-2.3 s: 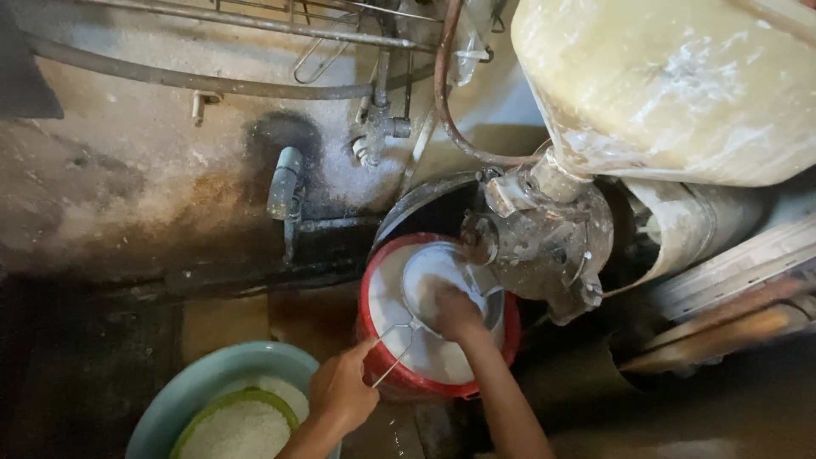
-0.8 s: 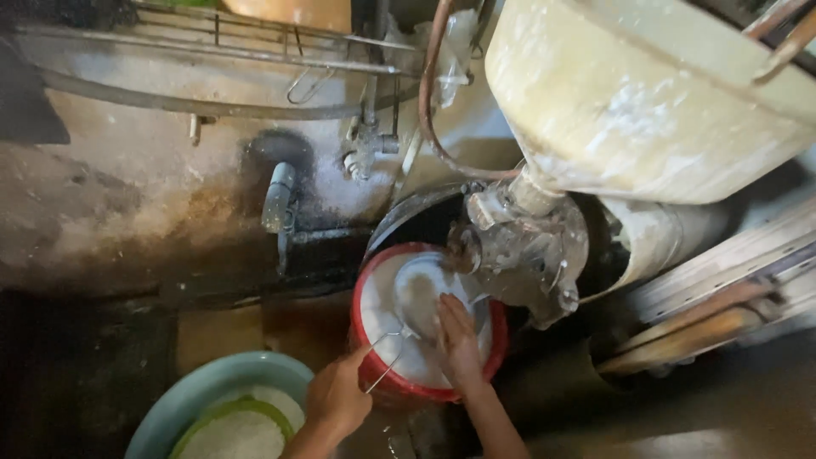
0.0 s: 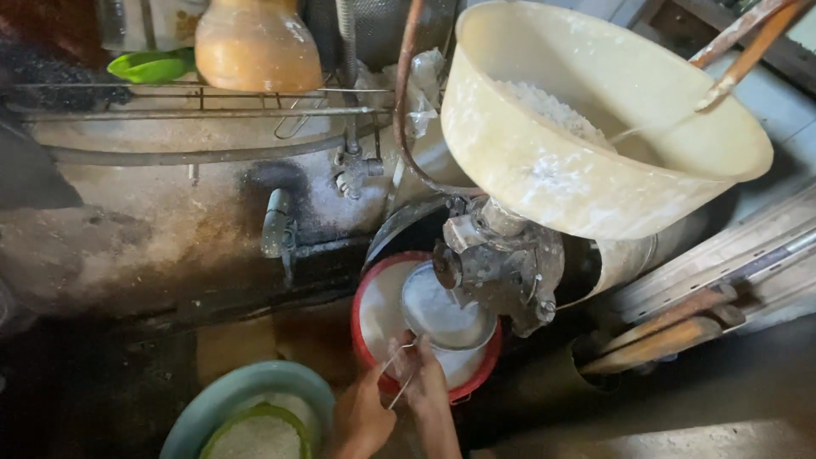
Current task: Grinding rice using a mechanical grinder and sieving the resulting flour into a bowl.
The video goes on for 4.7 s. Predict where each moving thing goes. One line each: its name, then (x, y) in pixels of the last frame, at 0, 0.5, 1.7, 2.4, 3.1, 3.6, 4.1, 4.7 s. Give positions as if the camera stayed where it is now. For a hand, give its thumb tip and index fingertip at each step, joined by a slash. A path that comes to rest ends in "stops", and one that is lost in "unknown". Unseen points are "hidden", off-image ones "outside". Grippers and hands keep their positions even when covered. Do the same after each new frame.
metal mesh sieve with wire handle: (449, 306) (459, 315) (459, 315) (454, 312) (448, 325) (450, 326) (453, 328) (444, 327)
left hand: (382, 411)/(387, 369) (393, 297)/(376, 295) (361, 298)/(359, 297) (357, 291)/(368, 295) (403, 239)/(408, 237) (459, 204)/(452, 223) (448, 199)/(445, 210) (371, 271)/(372, 275)
right hand: (424, 336)/(408, 336) (445, 344)/(436, 363) (450, 349)/(441, 374) (451, 347)/(442, 366) (452, 356)/(443, 376) unknown

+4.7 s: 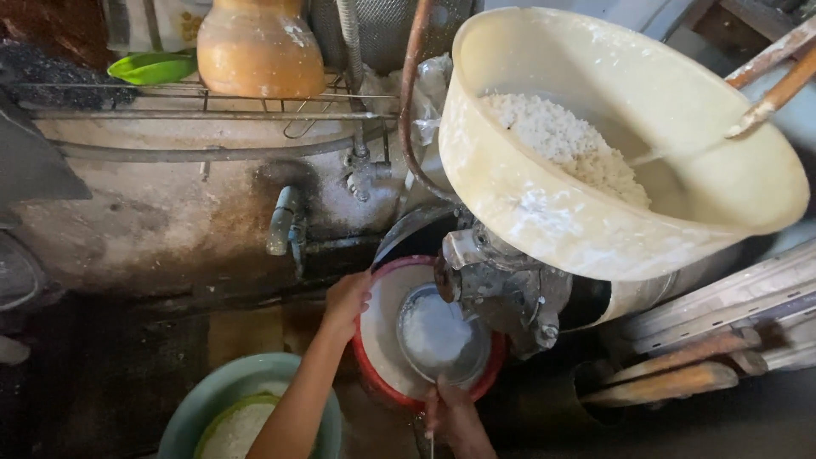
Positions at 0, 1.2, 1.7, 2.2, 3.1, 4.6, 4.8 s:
metal mesh sieve with wire handle: (442, 335) (372, 355) (430, 301) (689, 56) (643, 144) (684, 180) (622, 168)
right hand: (440, 372)/(430, 400) (388, 406)/(387, 437) unknown

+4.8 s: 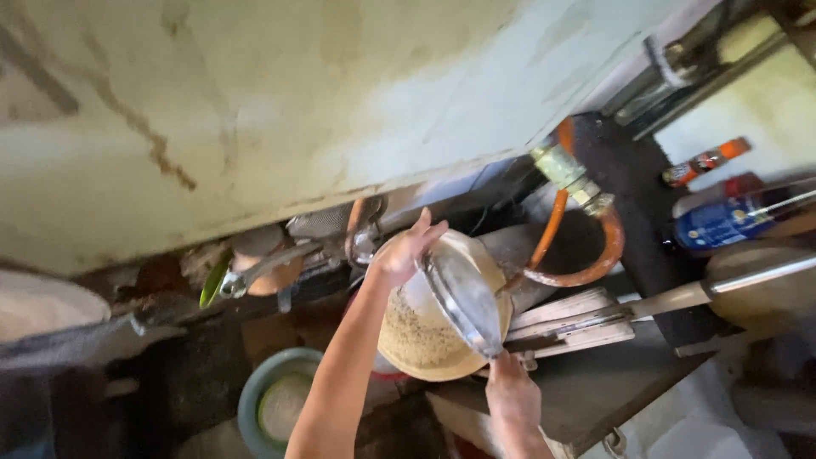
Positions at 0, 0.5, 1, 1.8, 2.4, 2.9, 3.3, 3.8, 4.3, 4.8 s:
metal mesh sieve with wire handle: (459, 297) (459, 296) (481, 302) (441, 310) (450, 316) (446, 315) (447, 316) (442, 307) stops
orange hose with nozzle: (553, 223) (553, 223) (553, 223) (553, 223) (575, 192) (576, 183) (582, 184) (569, 179) (566, 181) (574, 182)
left hand: (424, 209)/(446, 224) (417, 215)/(434, 221) (376, 276)/(391, 245) (453, 378)/(451, 387) (464, 375)/(461, 379) (453, 378)/(447, 380) (451, 379)/(450, 386) (451, 359)/(452, 356) (450, 353)/(451, 350) (446, 363)/(444, 362)
right hand: (498, 364)/(500, 362) (498, 376)/(490, 353) (481, 366)/(482, 393) (533, 305)/(546, 288) (528, 286)/(537, 285) (510, 296)/(522, 294) (517, 286)/(529, 289) (514, 309)/(525, 307) (506, 309)/(518, 306) (525, 283)/(536, 281)

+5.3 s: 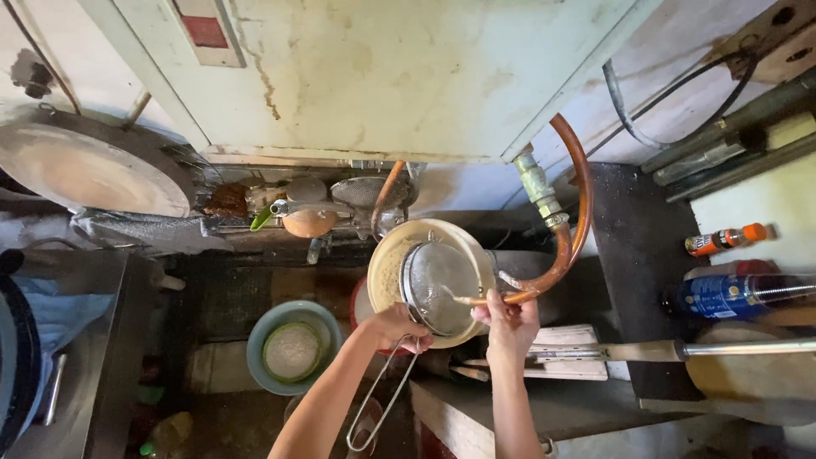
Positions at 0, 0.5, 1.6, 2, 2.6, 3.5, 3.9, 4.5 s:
metal mesh sieve with wire handle: (441, 288) (443, 292) (437, 288) (431, 277) (443, 291) (416, 286) (238, 352) (307, 308)
orange hose with nozzle: (585, 217) (592, 215) (585, 215) (579, 210) (592, 207) (561, 230) (561, 230) hidden
left hand: (428, 333)/(427, 332) (421, 339)/(421, 337) (424, 337)/(419, 335) (417, 329)/(412, 329) (424, 339)/(420, 335) (399, 340)/(403, 332) (232, 417)/(244, 385) (306, 346)/(313, 341)
right hand: (489, 287)/(502, 292) (497, 273)/(510, 279) (491, 279)/(503, 284) (498, 297)/(509, 299) (503, 275)/(516, 282) (509, 312)/(518, 320) (312, 416)/(311, 411) (299, 364)/(315, 342)

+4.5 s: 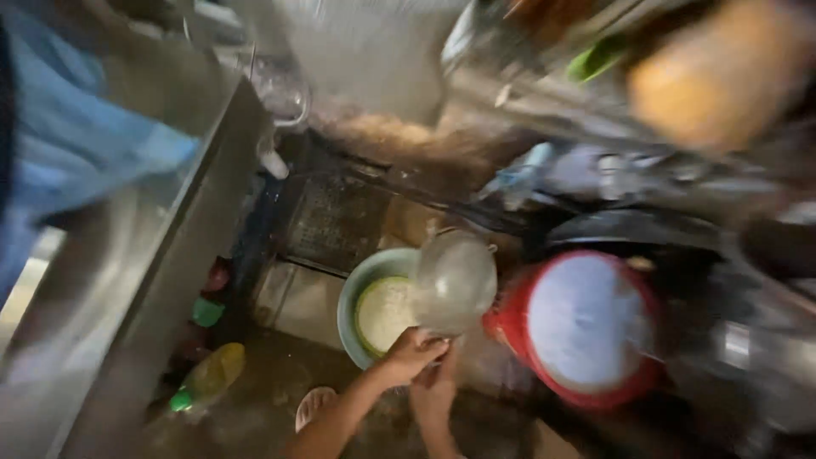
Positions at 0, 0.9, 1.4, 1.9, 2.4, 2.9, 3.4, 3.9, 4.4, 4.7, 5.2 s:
metal mesh sieve with wire handle: (453, 280) (446, 270) (437, 267) (438, 278) (440, 294) (448, 295) (456, 303) (459, 310) (450, 334) (446, 351) (442, 347)
green colander of rice: (389, 315) (389, 315) (389, 315) (389, 315) (350, 316) (353, 317) (415, 357) (429, 354) (415, 349) stops
teal plastic basin: (389, 310) (339, 322) (336, 319) (336, 319) (336, 319) (336, 319) (336, 319) (336, 319) (336, 319) (339, 314) (323, 301)
left hand: (447, 344)/(452, 336) (289, 325)/(272, 316) (305, 306)/(288, 291) (312, 307)/(314, 315) (321, 337)/(323, 324) (325, 339)/(321, 329) (383, 368)/(386, 353) (406, 368)/(410, 353) (360, 385)/(365, 383) (316, 369)/(314, 361) (281, 374)/(287, 358)
right hand: (419, 363)/(449, 337) (438, 317)/(447, 297) (438, 315)/(444, 304) (428, 335)/(435, 320) (432, 353)/(438, 336) (434, 357)/(442, 339) (441, 374)/(451, 358) (447, 378)/(456, 361) (441, 387)/(455, 374) (436, 400)/(452, 389) (426, 395)/(447, 376)

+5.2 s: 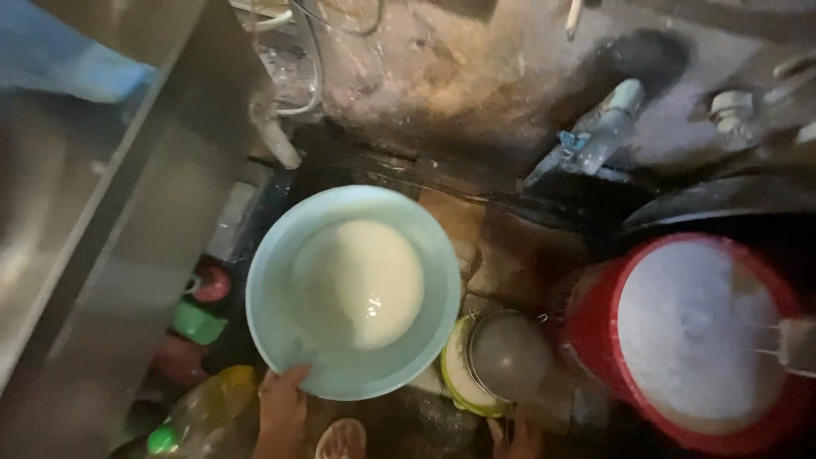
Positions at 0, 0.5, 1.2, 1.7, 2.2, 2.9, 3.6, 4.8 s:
teal plastic basin: (353, 292) outside hidden hidden hidden hidden hidden hidden
left hand: (299, 386)/(307, 366) outside unknown
right hand: (489, 424)/(519, 400) (518, 454)/outside unknown

